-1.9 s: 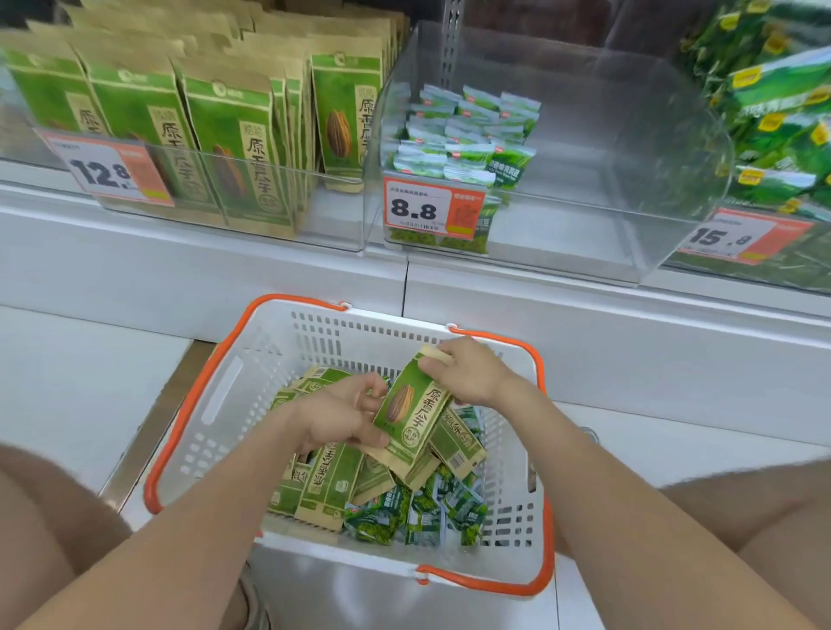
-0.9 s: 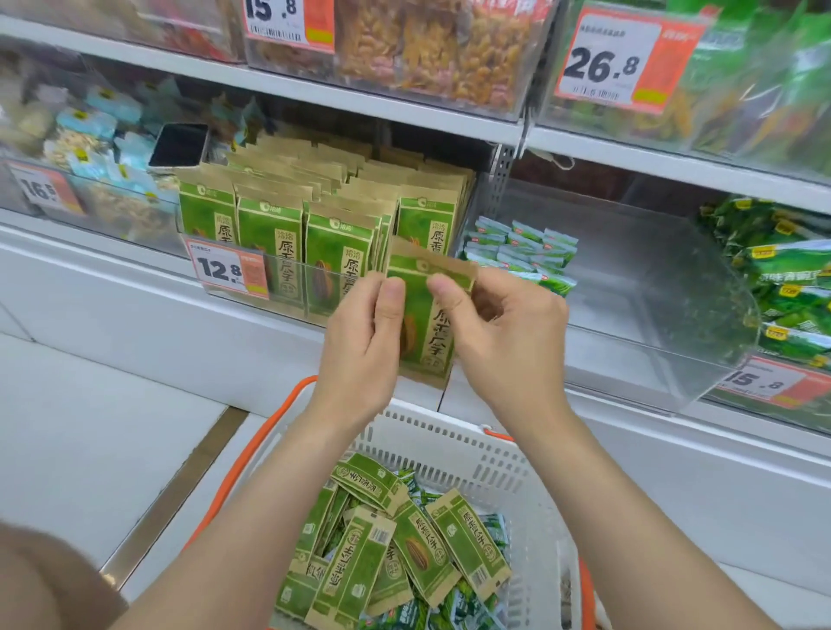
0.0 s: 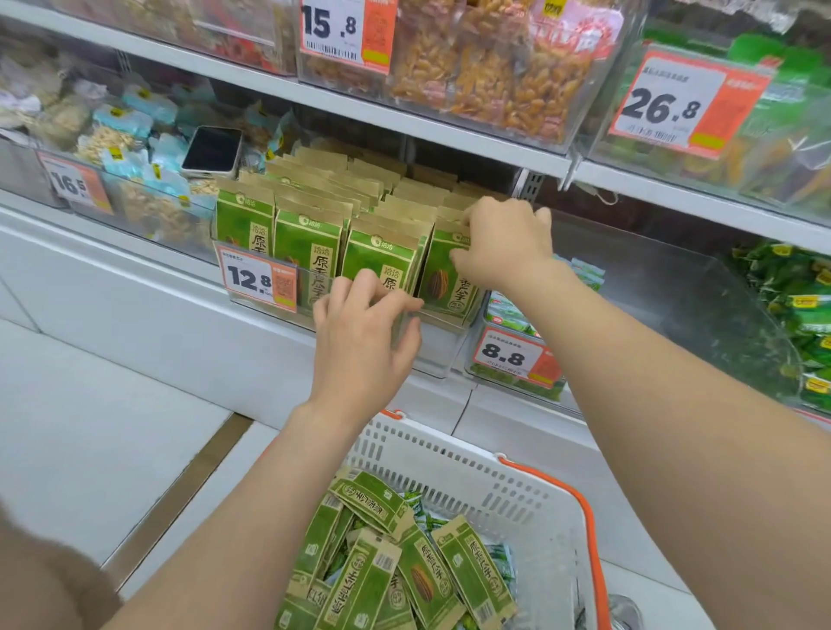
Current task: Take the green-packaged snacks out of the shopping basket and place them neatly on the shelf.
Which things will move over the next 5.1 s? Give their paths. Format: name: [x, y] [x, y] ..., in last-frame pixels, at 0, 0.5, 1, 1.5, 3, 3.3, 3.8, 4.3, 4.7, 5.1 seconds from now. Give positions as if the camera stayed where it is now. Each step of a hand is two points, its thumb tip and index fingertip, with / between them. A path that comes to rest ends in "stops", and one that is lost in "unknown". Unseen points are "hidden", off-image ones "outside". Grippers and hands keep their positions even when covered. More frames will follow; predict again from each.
green sunflower seed packet: [360, 582] [360, 582] [360, 582] [382, 578] [510, 274] [465, 250] [443, 276] [461, 288] stops
green sunflower seed packet: [371, 500] [371, 500] [371, 500] [371, 500] [371, 500] [371, 500] [371, 500] [371, 500] [371, 500] [389, 497]
left hand: [414, 317]/[415, 308] [408, 327]/[414, 305] [377, 494]/[384, 491] [380, 617]/[349, 532] [428, 354]/[418, 329] [402, 356]/[415, 309] [399, 357]/[416, 304] [385, 393]/[392, 364] [364, 520]/[364, 506] [385, 532]/[389, 491]
right hand: [462, 249]/[473, 231] [472, 252]/[475, 224] [434, 505]/[422, 500] [453, 568]/[446, 573] [527, 266]/[547, 254] [476, 232]/[490, 216] [458, 253]/[463, 228] [438, 370]/[431, 367] [425, 517]/[423, 524] [447, 536]/[435, 536]

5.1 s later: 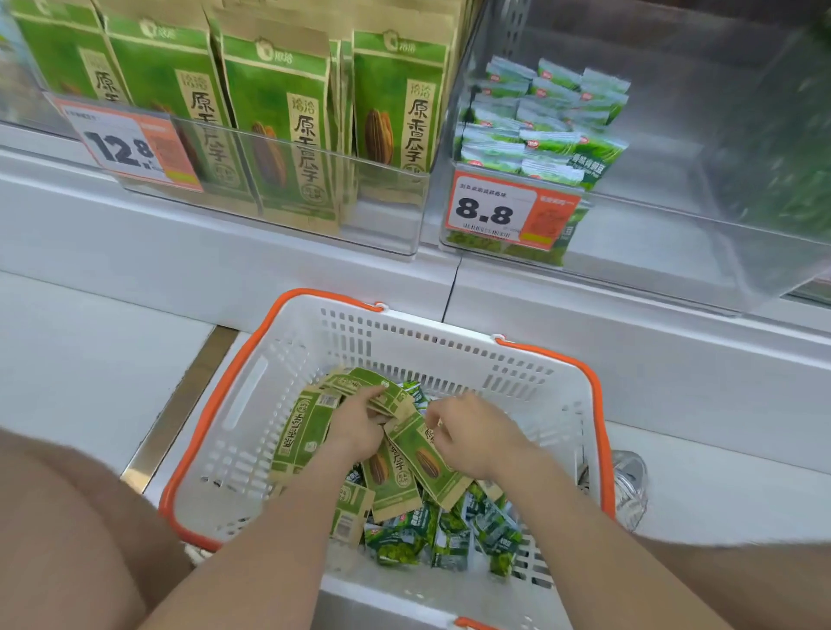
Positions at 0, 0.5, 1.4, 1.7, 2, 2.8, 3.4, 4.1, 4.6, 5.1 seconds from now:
green sunflower seed packet: [378, 392] [406, 375] [402, 158] outside [386, 113] [392, 138] stops
green sunflower seed packet: [347, 510] [347, 510] [347, 510] [347, 510] [347, 510] [347, 510] [345, 514] [374, 411] [415, 349] [419, 247]
left hand: [382, 423]/[384, 384] [400, 354]/[400, 360] [373, 239]/[358, 187] [332, 198]/[340, 132] [325, 190]/[348, 136] [361, 295]/[370, 290] [341, 486]/[353, 481] [371, 361]/[370, 354] [385, 357]/[391, 325] [332, 231]/[364, 216]
right hand: [442, 423]/[431, 423] [446, 361]/[451, 335] [419, 149]/[445, 129] outside [397, 73]/[422, 61] [378, 325]/[384, 323] [430, 474]/[449, 484] [425, 446]/[394, 379] [441, 305]/[436, 324] [437, 197]/[435, 189]

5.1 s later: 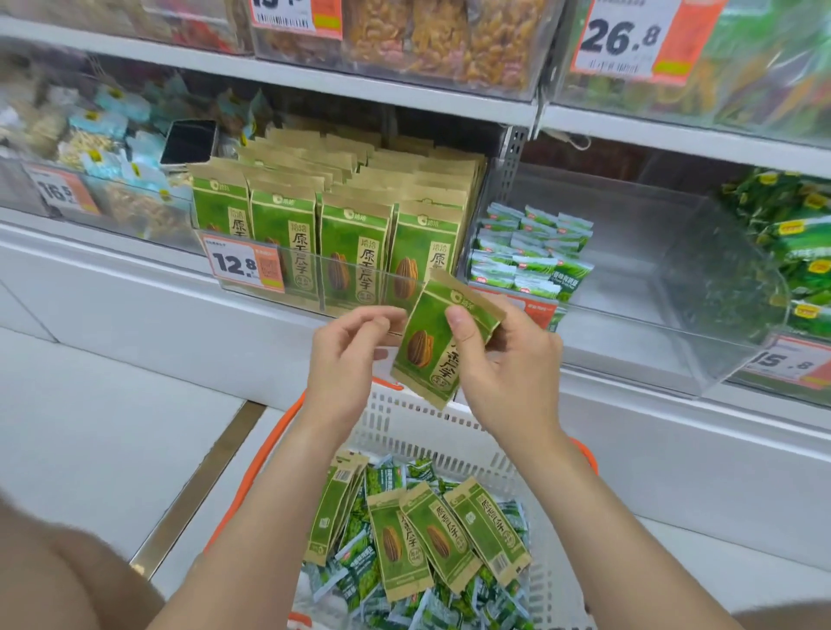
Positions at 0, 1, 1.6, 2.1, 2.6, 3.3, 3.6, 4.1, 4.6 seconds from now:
green sunflower seed packet: [444, 338] [412, 269] [423, 284] [423, 284] [423, 284] [423, 284] [423, 284] [423, 284] hidden
green sunflower seed packet: [332, 507] [332, 507] [334, 491] [335, 483] [389, 470] [412, 445] [418, 401] [429, 220] [413, 275]
left hand: [381, 324]/[404, 315] [379, 326]/[384, 262] [376, 456]/[374, 475] [340, 540]/[353, 493] [384, 474]/[385, 449] [395, 381]/[406, 396] [411, 323]/[416, 344] [363, 317]/[377, 266] [368, 321]/[377, 265]
right hand: [458, 307]/[456, 301] [415, 255]/[437, 222] [435, 466]/[431, 468] [441, 521]/[443, 534] [425, 473]/[404, 437] [423, 468]/[430, 451] [427, 355]/[422, 348] [455, 201]/[454, 198] [416, 234]/[428, 212]

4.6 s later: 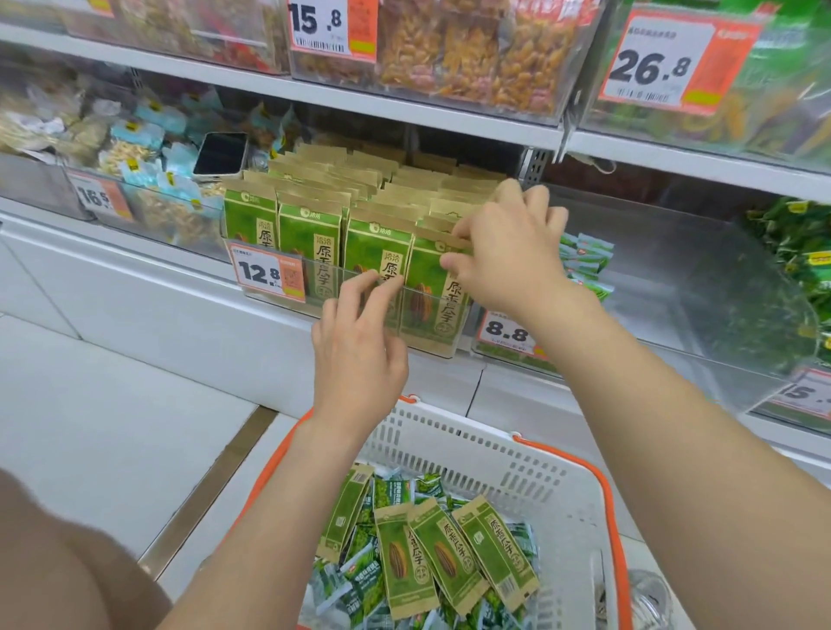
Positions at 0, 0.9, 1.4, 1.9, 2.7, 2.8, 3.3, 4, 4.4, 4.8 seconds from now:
green sunflower seed packet: [447, 555] [447, 555] [463, 530] [441, 441] [391, 220] [375, 221] [381, 227] [384, 243] [380, 267] [377, 280]
left hand: [387, 335]/[398, 280] [414, 535]/[427, 524] [431, 501]/[429, 498] [436, 471]/[427, 425] [354, 272]/[336, 220] [349, 254]/[340, 204] [329, 224]/[348, 224] [344, 203]/[350, 203] [350, 201]/[360, 202] [329, 221]/[347, 209]
right hand: [439, 251]/[451, 229] [489, 569]/[489, 572] [489, 531]/[483, 529] [454, 409]/[452, 398] [416, 200]/[413, 185] [394, 200]/[389, 199] [395, 187]/[396, 196] [389, 204]/[406, 221] [377, 233]/[397, 220] [388, 234]/[414, 232]

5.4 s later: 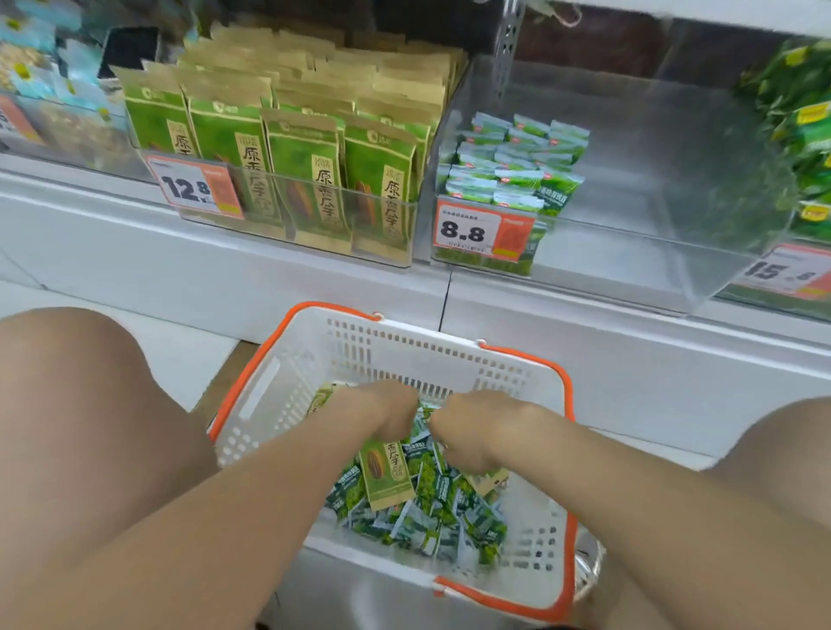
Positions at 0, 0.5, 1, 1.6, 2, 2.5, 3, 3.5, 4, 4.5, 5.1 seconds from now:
green sunflower seed packet: [384, 469] [381, 471] [412, 423] [409, 276] [376, 238] [207, 42] [201, 90] [219, 107] [238, 111] [243, 145] [259, 165]
left hand: [387, 423]/[384, 434] [375, 464]/[399, 453] [431, 407]/[419, 376] [387, 239]/[395, 260] [354, 189]/[363, 211] [171, 140]/[183, 92] [194, 147]/[175, 94] [212, 151]/[204, 128] [201, 156]/[196, 120] [202, 161]/[191, 113] [209, 128]/[221, 69]
right hand: [455, 439]/[458, 445] [437, 424]/[434, 427] [458, 372]/[437, 359] [407, 289]/[420, 272] [379, 207]/[382, 183] [218, 58]/[256, 56] [190, 71]/[206, 33] [213, 107]/[221, 64] [211, 91]/[248, 75] [233, 109]/[254, 90] [250, 107]/[267, 116]

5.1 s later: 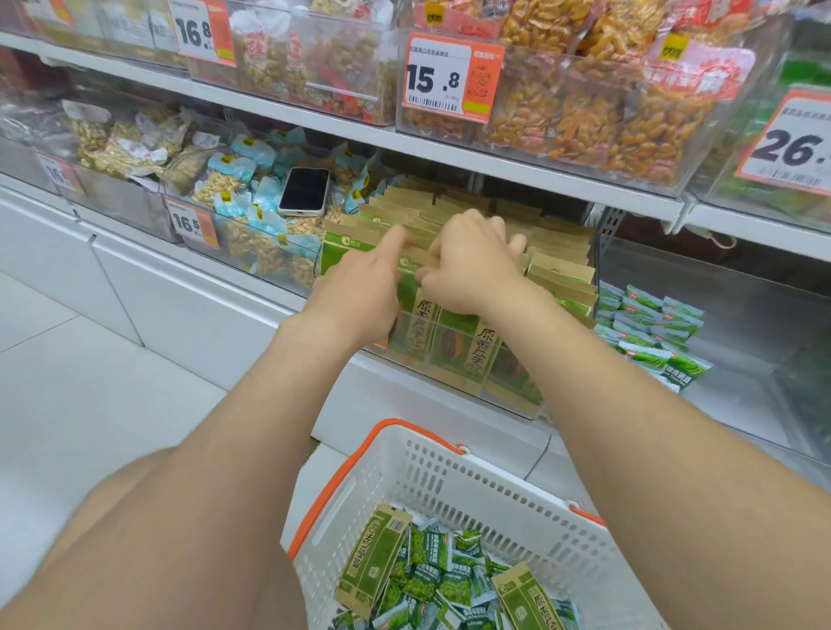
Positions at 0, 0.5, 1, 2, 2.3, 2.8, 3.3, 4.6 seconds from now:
green sunflower seed packet: [527, 600] [527, 600] [527, 600] [527, 600] [527, 600] [513, 603] [485, 573] [368, 231]
left hand: [384, 277]/[408, 235] [401, 253]/[401, 255] [393, 234]/[397, 238] [441, 306]/[466, 281] [516, 480]/[518, 472] [472, 553]/[472, 566] [472, 516]/[461, 531] [312, 288]/[314, 264]
right hand: [421, 265]/[435, 274] [422, 255]/[429, 246] [430, 233]/[434, 243] [498, 279]/[495, 256] [554, 476]/[544, 481] outside/[542, 594] [510, 553]/[489, 569] [372, 227]/[393, 204]

